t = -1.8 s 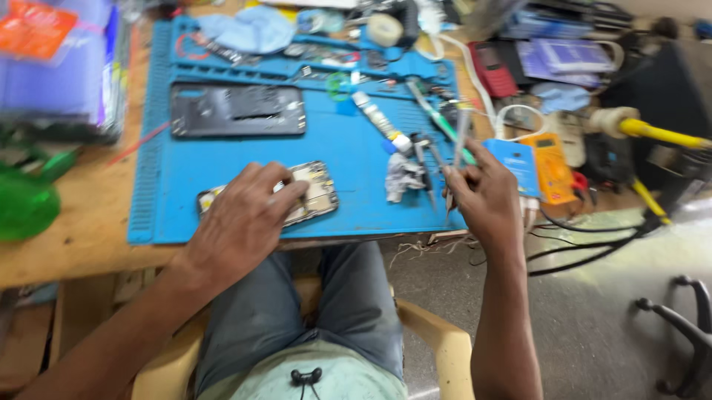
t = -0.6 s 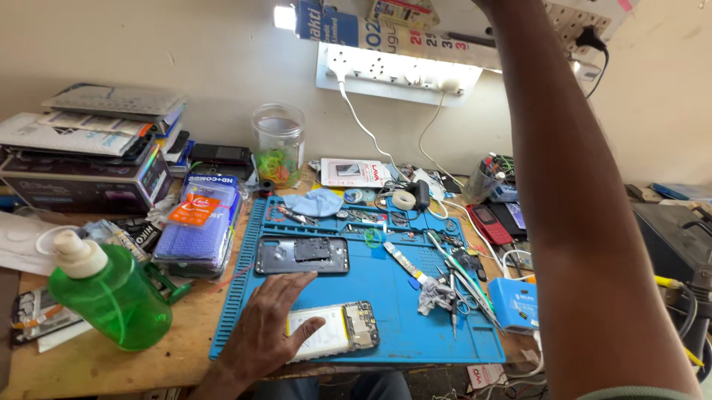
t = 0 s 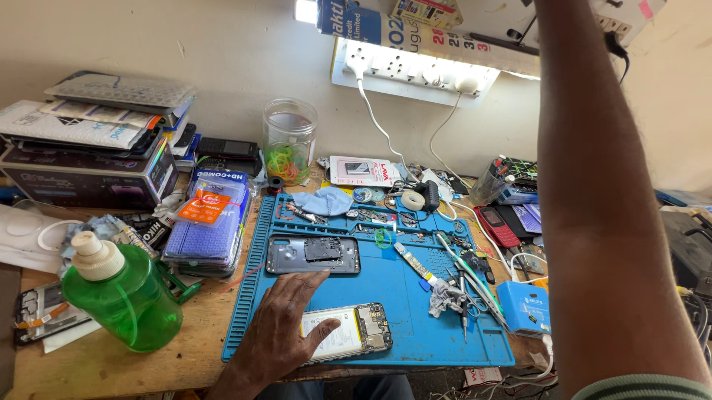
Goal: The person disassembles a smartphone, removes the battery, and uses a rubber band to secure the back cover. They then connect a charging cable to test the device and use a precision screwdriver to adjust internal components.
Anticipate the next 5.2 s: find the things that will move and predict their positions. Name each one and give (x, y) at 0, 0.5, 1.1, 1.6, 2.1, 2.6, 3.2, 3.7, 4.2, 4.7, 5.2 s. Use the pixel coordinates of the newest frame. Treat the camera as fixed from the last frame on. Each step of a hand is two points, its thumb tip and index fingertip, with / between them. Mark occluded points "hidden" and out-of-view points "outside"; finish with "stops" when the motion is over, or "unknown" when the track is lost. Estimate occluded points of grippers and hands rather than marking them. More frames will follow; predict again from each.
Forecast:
opened smartphone body: (336, 333) (327, 319) (334, 325) stops
small metal scalpel blade: hidden hidden (390, 309) (373, 318) (372, 320) stops
left hand: (338, 322)/(324, 269) (327, 314)/(330, 293) (344, 328)/(350, 305) (348, 338)/(345, 310) stops

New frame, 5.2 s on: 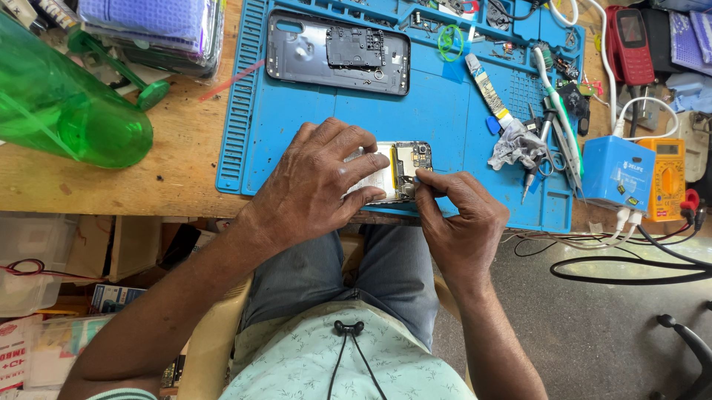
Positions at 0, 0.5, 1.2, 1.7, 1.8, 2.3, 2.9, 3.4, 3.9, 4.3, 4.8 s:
opened smartphone body: (362, 172) (363, 172) (364, 170) (367, 171) (369, 172) (410, 144) (371, 101) (374, 103) (246, 90) (174, 190) (178, 144)
small metal scalpel blade: (411, 180) (409, 180) (406, 177) (465, 166) (470, 168) (482, 174) (469, 174) stops
left hand: (383, 200)/(383, 163) (383, 198)/(383, 164) (383, 197)/(385, 162) (381, 210)/(384, 153) (375, 215)/(384, 147) (387, 188)/(405, 124) (327, 83)/(388, 76) (322, 96)/(389, 89) (220, 137)/(262, 68) (153, 129)/(183, 129) (154, 141)/(243, 131)
right hand: (419, 184)/(421, 170) (419, 186)/(419, 172) (421, 186)/(420, 179) (476, 173)/(478, 160) (481, 172)/(483, 159) (507, 173)/(518, 164) (526, 180)/(530, 164) (395, 275)/(408, 252) (385, 267)/(412, 232) (371, 280)/(378, 268) (350, 273)/(355, 259)

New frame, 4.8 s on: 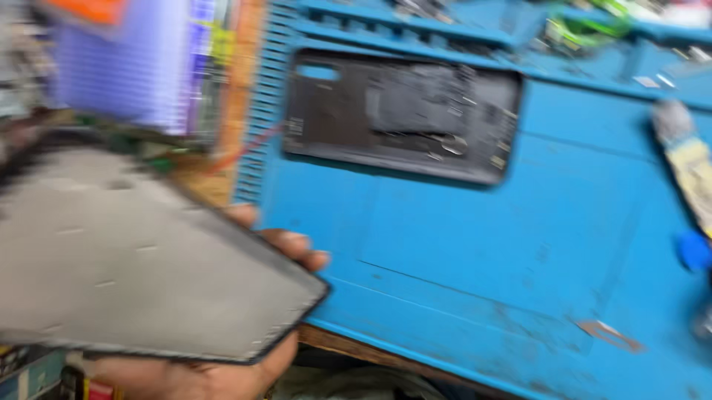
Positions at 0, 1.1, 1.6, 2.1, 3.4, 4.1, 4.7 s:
opened smartphone body: (128, 261) outside (249, 365) (378, 368) (474, 389) outside outside
left hand: (99, 258)/(232, 219) outside/(110, 247) (82, 378)/(296, 266) (290, 358)/(431, 315) (434, 391)/(447, 335) (443, 379)/(460, 368) (446, 367)/(454, 351)
right hand: (413, 314)/(423, 295) (445, 249)/(457, 226) outside/(420, 342) outside/(348, 320) (540, 373)/(504, 321) (545, 391)/(513, 353) (545, 375)/(495, 352)

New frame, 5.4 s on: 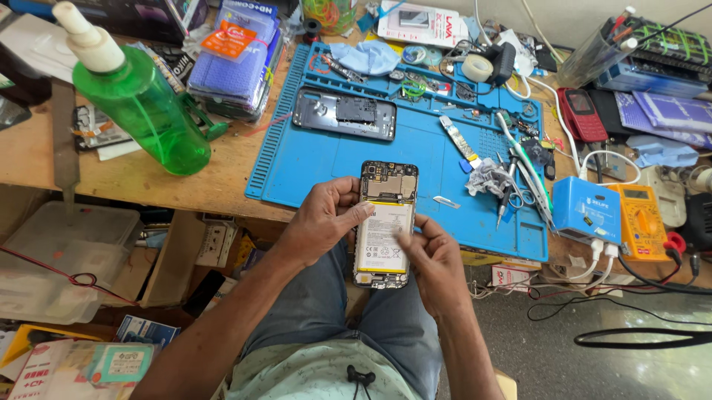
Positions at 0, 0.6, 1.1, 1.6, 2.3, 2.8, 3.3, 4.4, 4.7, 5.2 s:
opened smartphone body: (385, 224) (356, 222) (351, 232) (344, 238) (341, 237) (339, 231) (339, 238) (375, 217) (636, 159) (688, 112)
left hand: (371, 205)/(379, 198) (317, 184)/(361, 158) (310, 195)/(374, 184) (309, 202)/(359, 189) (302, 197)/(357, 194) (300, 195)/(352, 184) (304, 199)/(357, 188) (341, 179)/(390, 167) (348, 177)/(351, 159) (355, 178)/(352, 159)
right hand: (400, 238)/(397, 218) (372, 248)/(387, 209) (374, 231)/(387, 195) (341, 225)/(347, 183) (368, 227)/(365, 194) (312, 297)/(324, 223) (336, 255)/(356, 192) (389, 249)/(384, 233) (628, 199)/(628, 185) (672, 113)/(676, 115)

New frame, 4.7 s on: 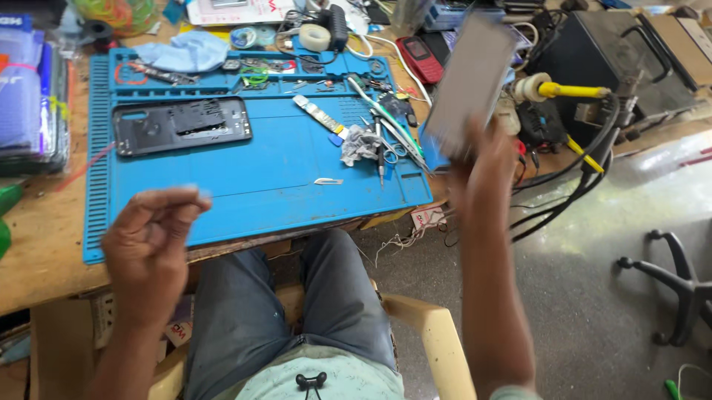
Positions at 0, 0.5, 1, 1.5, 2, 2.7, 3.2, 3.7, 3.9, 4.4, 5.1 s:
opened smartphone body: (471, 87) (504, 30) (510, 26) (320, 141) (430, 109) (363, 148) (362, 145) (344, 137) (307, 163) (247, 171) (242, 213)
purple bubble-wrap sleeve: (481, 17) (481, 17) (488, 4) (224, 172) (150, 161) (120, 164) (114, 170) (155, 194) (106, 206) (69, 218) (131, 244)
left hand: (196, 206)/(193, 183) (213, 200)/(201, 180) (228, 209)/(208, 181) (248, 59)/(324, 75) (319, 171)/(287, 81) (105, 126)/(185, 97) (104, 152)/(182, 103) (208, 164)/(185, 114) (209, 172)/(182, 120) (267, 189)/(253, 120) (164, 171)/(219, 142)
right hand: (476, 125)/(474, 112) (493, 34)/(496, 35) (505, 29)/(512, 20) (347, 159)/(333, 143) (421, 156)/(434, 116) (363, 179)/(375, 145) (355, 177)/(369, 143) (323, 170)/(352, 143) (295, 192)/(318, 159) (328, 204)/(326, 176) (294, 246)/(303, 235)

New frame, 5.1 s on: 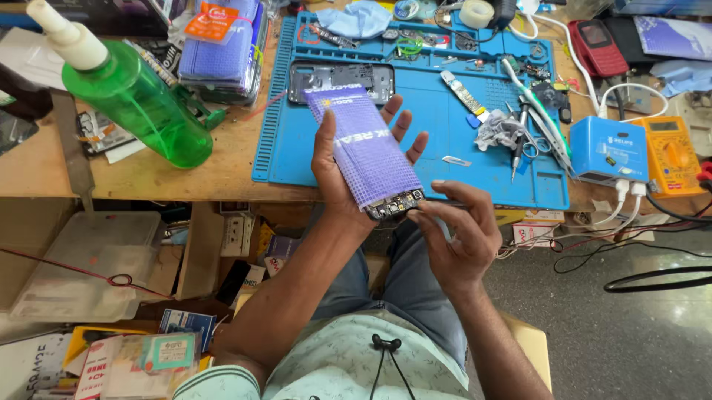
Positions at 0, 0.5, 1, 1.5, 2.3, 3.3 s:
opened smartphone body: (373, 167) (386, 144) hidden hidden hidden hidden
purple bubble-wrap sleeve: (363, 147) (386, 128) outside hidden hidden outside
purple screen packet with orange label: (217, 31) (217, 31) (217, 31) (217, 31) outside (351, 100)
left hand: (326, 114)/(370, 99) (384, 149)/(398, 105) (351, 140)/(349, 95) (277, 155)/(229, 95) (235, 1)/outside (359, 100)/(356, 61)
right hand: (410, 209)/(424, 201) (465, 181)/(461, 147) outside (548, 34)/outside (401, 166)/(397, 147) (415, 161)/(416, 137)

